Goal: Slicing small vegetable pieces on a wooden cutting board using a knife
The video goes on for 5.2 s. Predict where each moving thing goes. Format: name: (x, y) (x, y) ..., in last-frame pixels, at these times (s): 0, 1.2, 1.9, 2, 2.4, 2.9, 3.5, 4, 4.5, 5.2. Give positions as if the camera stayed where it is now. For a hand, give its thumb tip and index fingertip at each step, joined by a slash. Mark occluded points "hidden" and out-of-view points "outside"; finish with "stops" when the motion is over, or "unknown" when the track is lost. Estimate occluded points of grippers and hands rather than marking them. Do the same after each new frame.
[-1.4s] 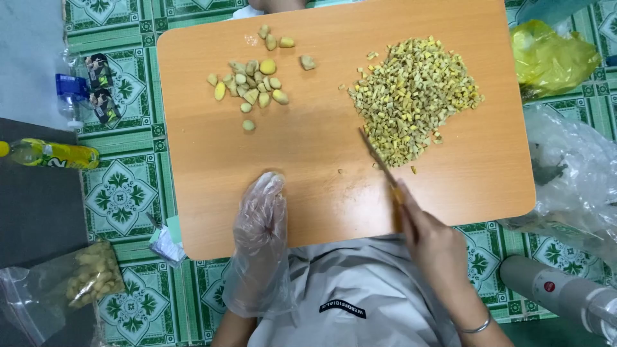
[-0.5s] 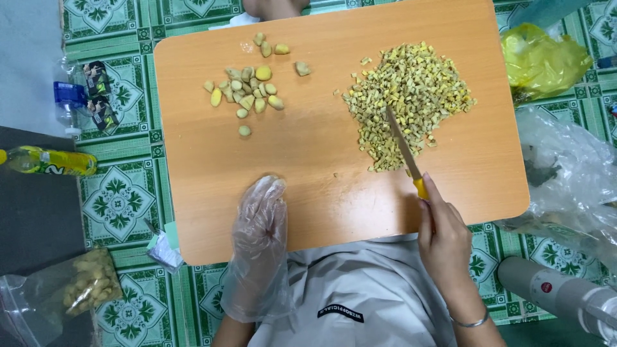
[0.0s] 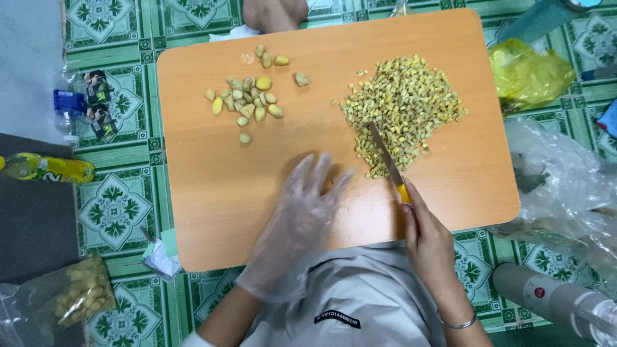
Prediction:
yellow-handled knife: (396, 176) (404, 183) (397, 182) (382, 200) (379, 202) (334, 225) (339, 225) (343, 224) (337, 227) (335, 225)
small round ginger piece: (245, 138) (245, 138) (254, 153) (270, 169) (303, 205) (302, 199) stops
left hand: (324, 204)/(344, 175) (353, 192)/(362, 160) (256, 154)/(248, 149) (270, 185)/(264, 187) (299, 211)/(303, 190) (302, 217)/(294, 194) (299, 209)/(293, 191) (314, 216)/(301, 189) (305, 212)/(297, 192) (302, 211)/(296, 194)
right hand: (408, 213)/(410, 181) (412, 218)/(419, 189) (411, 215)/(416, 190) (402, 222)/(405, 200) (393, 234)/(390, 208) (359, 262)/(351, 231) (363, 268)/(351, 233) (367, 259)/(361, 228) (364, 260)/(354, 232) (365, 262)/(350, 229)

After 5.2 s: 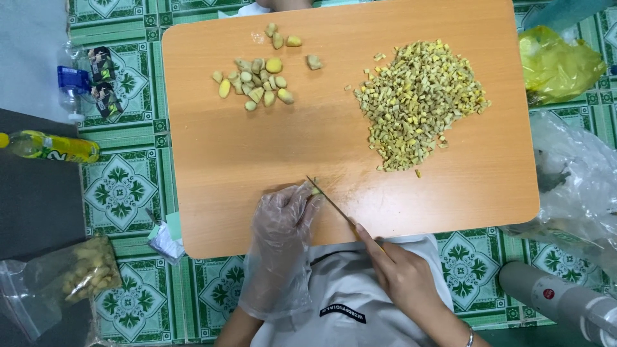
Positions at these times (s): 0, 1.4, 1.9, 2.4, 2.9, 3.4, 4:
left hand: (315, 204)/(310, 186) (322, 198)/(314, 185) (320, 210)/(309, 186) (319, 212)/(316, 177) (321, 211)/(318, 176) (317, 205)/(312, 190) (317, 207)/(312, 192)

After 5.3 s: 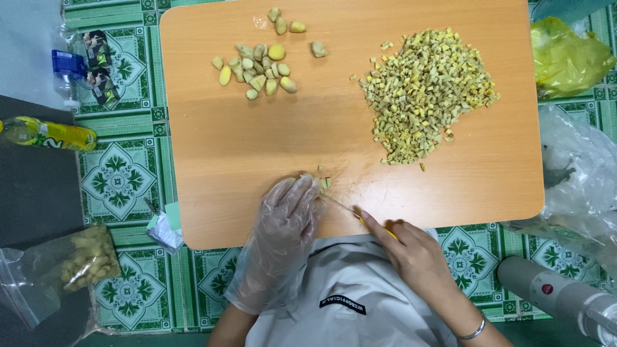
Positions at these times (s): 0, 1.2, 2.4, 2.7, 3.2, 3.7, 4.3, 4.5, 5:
yellow-handled knife: (353, 212) (383, 198) (356, 213) (356, 213) (366, 210) (367, 208) (381, 188) (380, 199) (399, 182)
small round ginger piece: (322, 187) (324, 188) (330, 186) (330, 184) (330, 183) stops
left hand: (318, 209)/(318, 184) (316, 203)/(329, 174) (328, 207)/(327, 173) (332, 200)/(328, 175) (326, 200)/(331, 181) (318, 194)/(320, 174) (313, 188)/(322, 178) (310, 180)/(323, 163) (303, 179)/(316, 161)
right hand: (381, 240)/(366, 212) (405, 234)/(398, 201) (374, 260)/(372, 222) (374, 261)/(372, 222) (380, 256)/(382, 218) (385, 255)/(385, 217) (402, 229)/(406, 200) (406, 234)/(407, 209) (418, 223)/(421, 198)

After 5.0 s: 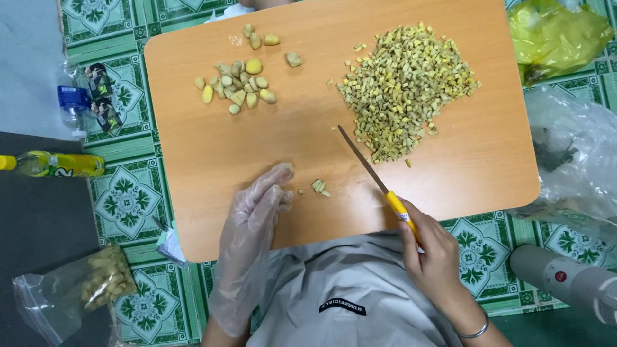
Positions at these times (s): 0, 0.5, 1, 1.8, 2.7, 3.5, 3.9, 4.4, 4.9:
yellow-handled knife: (382, 185) (360, 211) (366, 207) (350, 209) (348, 209) (357, 204) (328, 227) (439, 167) (446, 156)
left hand: (277, 191)/(292, 172) (318, 204)/(313, 178) (329, 199)/(320, 179) (304, 204)/(296, 179) (304, 207)/(306, 182) (279, 204)/(269, 177) (266, 201)/(255, 179) (240, 152)/(230, 133) (240, 110)/(235, 98)
right hand: (403, 224)/(404, 199) (383, 252)/(383, 217) (384, 249)/(384, 214) (376, 243)/(366, 214) (376, 240)/(360, 210) (384, 240)/(373, 210) (365, 255)/(351, 232) (447, 201)/(452, 180) (455, 200)/(461, 176)

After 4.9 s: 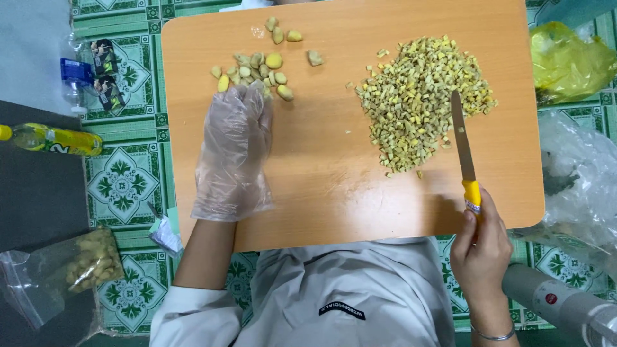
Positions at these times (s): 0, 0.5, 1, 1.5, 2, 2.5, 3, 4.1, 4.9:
yellow-handled knife: (467, 166) (460, 169) (460, 168) (409, 190) (369, 216) (389, 193) (364, 213) (365, 217) (356, 218)
pale ginger chunk: (258, 90) (259, 92) (259, 95) (323, 193) (320, 188) (318, 186) (318, 190) stops
oval ginger piece: (267, 94) (270, 102) (288, 122) stops
left hand: (264, 100)/(262, 87) (277, 109)/(269, 96) (272, 112)/(269, 100) (319, 198)/(323, 211) (305, 215)/(303, 193) (321, 190)/(312, 173) (312, 204)/(302, 180) (321, 227)/(321, 203) (316, 221)/(314, 190)
right hand: (471, 211)/(481, 188) (456, 207)/(465, 186) (457, 207)/(467, 186) (420, 221)/(424, 209) (397, 240)/(393, 212) (406, 208)/(393, 192) (391, 234)/(384, 209) (390, 240)/(383, 208) (381, 245)/(371, 211)

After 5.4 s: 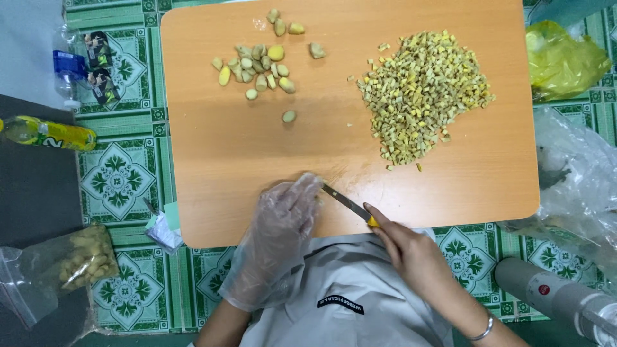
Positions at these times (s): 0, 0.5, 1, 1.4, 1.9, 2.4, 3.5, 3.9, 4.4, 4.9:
yellow-handled knife: (360, 211) (372, 209) (364, 212) (352, 212) (354, 214) (352, 213) (354, 210) (348, 211) (346, 210) (358, 209)
left hand: (318, 211)/(319, 185) (312, 209)/(308, 169) (326, 203)/(323, 172) (317, 202)/(321, 179) (330, 204)/(329, 182) (324, 195)/(323, 177) (324, 205)/(319, 176) (324, 203)/(326, 169) (322, 201)/(322, 172) (316, 200)/(317, 175)
right hand: (381, 234)/(376, 199) (396, 237)/(380, 204) (383, 255)/(385, 214) (369, 255)/(369, 213) (371, 260)/(372, 217) (374, 262)/(369, 219) (376, 253)/(373, 214) (368, 255)/(363, 216) (372, 255)/(359, 212) (381, 253)/(372, 211)

